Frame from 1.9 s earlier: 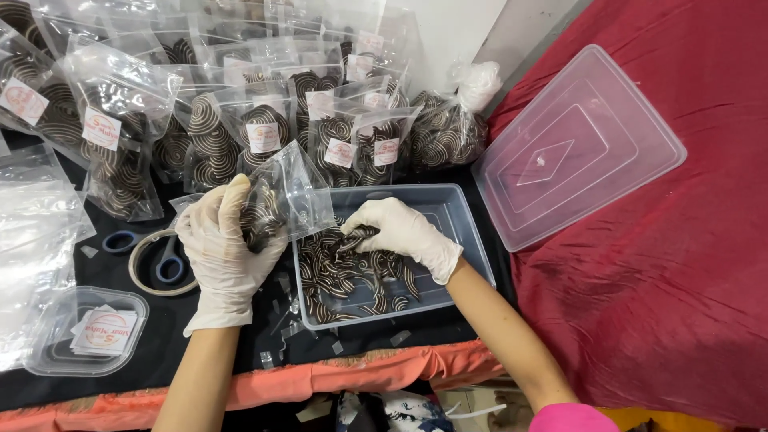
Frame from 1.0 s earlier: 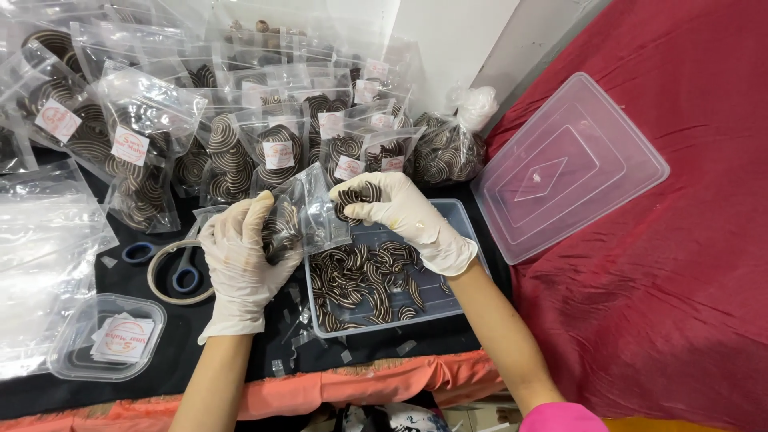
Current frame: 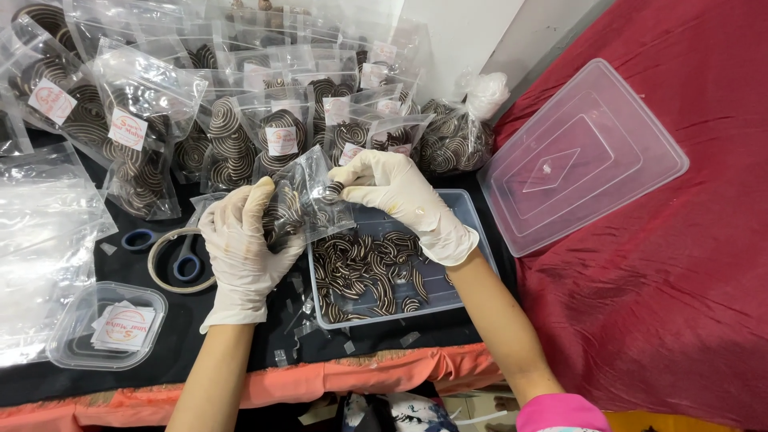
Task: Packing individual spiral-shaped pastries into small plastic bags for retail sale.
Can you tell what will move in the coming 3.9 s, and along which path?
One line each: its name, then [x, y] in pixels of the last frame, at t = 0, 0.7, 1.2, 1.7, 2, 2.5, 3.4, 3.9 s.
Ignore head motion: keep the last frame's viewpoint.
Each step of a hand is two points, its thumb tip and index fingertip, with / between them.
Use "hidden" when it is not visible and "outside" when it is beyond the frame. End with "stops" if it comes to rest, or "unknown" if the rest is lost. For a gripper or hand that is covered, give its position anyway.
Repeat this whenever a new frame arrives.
handful of spiral pastries: [332, 192] [325, 204] [323, 206] hidden hidden hidden hidden hidden
handful of spiral pastries: hidden hidden hidden hidden hidden [349, 243] [369, 186] [343, 186]
right hand: [334, 196]/[335, 178] [341, 209]/[336, 164] [343, 197]/[342, 185] [336, 196]/[313, 182] [356, 211]/[362, 215] [340, 252]/[331, 233] [364, 185]/[357, 170] [335, 200]/[324, 169]

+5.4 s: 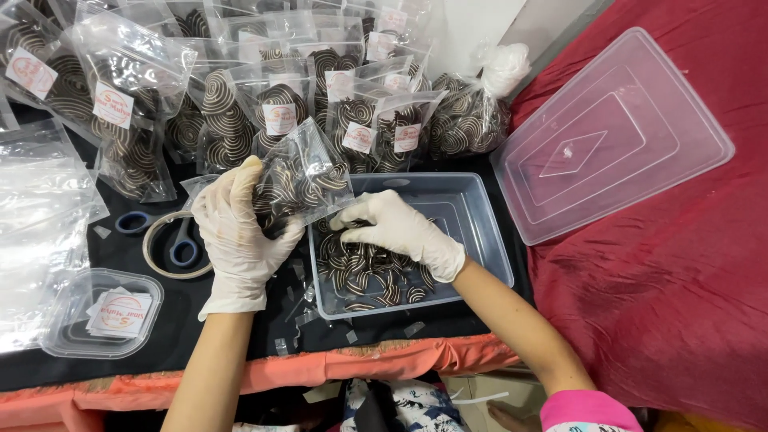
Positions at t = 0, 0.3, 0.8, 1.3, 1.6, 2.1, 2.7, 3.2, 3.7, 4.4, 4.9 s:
clear zip bag of spiral pastries: [298, 179] [299, 179] [298, 180] [299, 185] [303, 187] [301, 188] [307, 191] stops
handful of spiral pastries: hidden hidden [377, 244] [393, 174] [363, 172] [348, 178] [350, 178] [344, 188] hidden hidden hidden
left hand: [292, 216]/[258, 166] [293, 217]/[259, 166] [292, 217]/[258, 168] [291, 219]/[258, 169] [294, 222]/[264, 170] [294, 223]/[262, 169] [300, 226]/[270, 174] [302, 220]/[270, 175] [301, 226]/[273, 173] stops
right hand: [339, 244]/[337, 232] [361, 245]/[349, 218] [372, 254]/[362, 241] [374, 189]/[373, 168] [342, 189]/[338, 166] [334, 201]/[330, 170] [330, 209]/[327, 152] [331, 202]/[320, 150] [356, 207]/[348, 159] [358, 216]/[366, 221] [297, 267]/[305, 266]

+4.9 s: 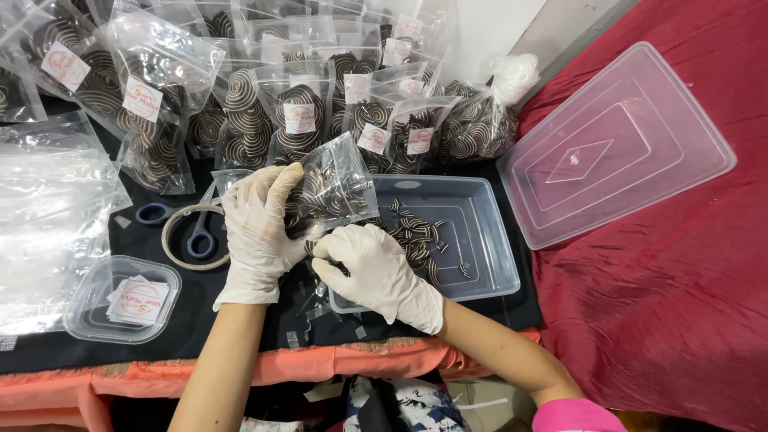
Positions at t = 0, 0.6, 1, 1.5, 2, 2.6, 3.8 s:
clear zip bag of spiral pastries: [326, 188] [304, 154] [304, 213] [291, 212] [301, 209] [312, 223] [326, 232]
left hand: [318, 225]/[299, 167] [315, 187]/[299, 132] [305, 180]/[327, 171] [268, 127]/[287, 141] [282, 124]/[298, 143] [290, 128]/[309, 167] [346, 147]/[359, 152]
right hand: [315, 261]/[323, 259] [393, 225]/[391, 205] [366, 193]/[360, 151] [331, 197]/[332, 166] [338, 201]/[336, 189] [345, 217]/[357, 193] [335, 206]/[330, 186]

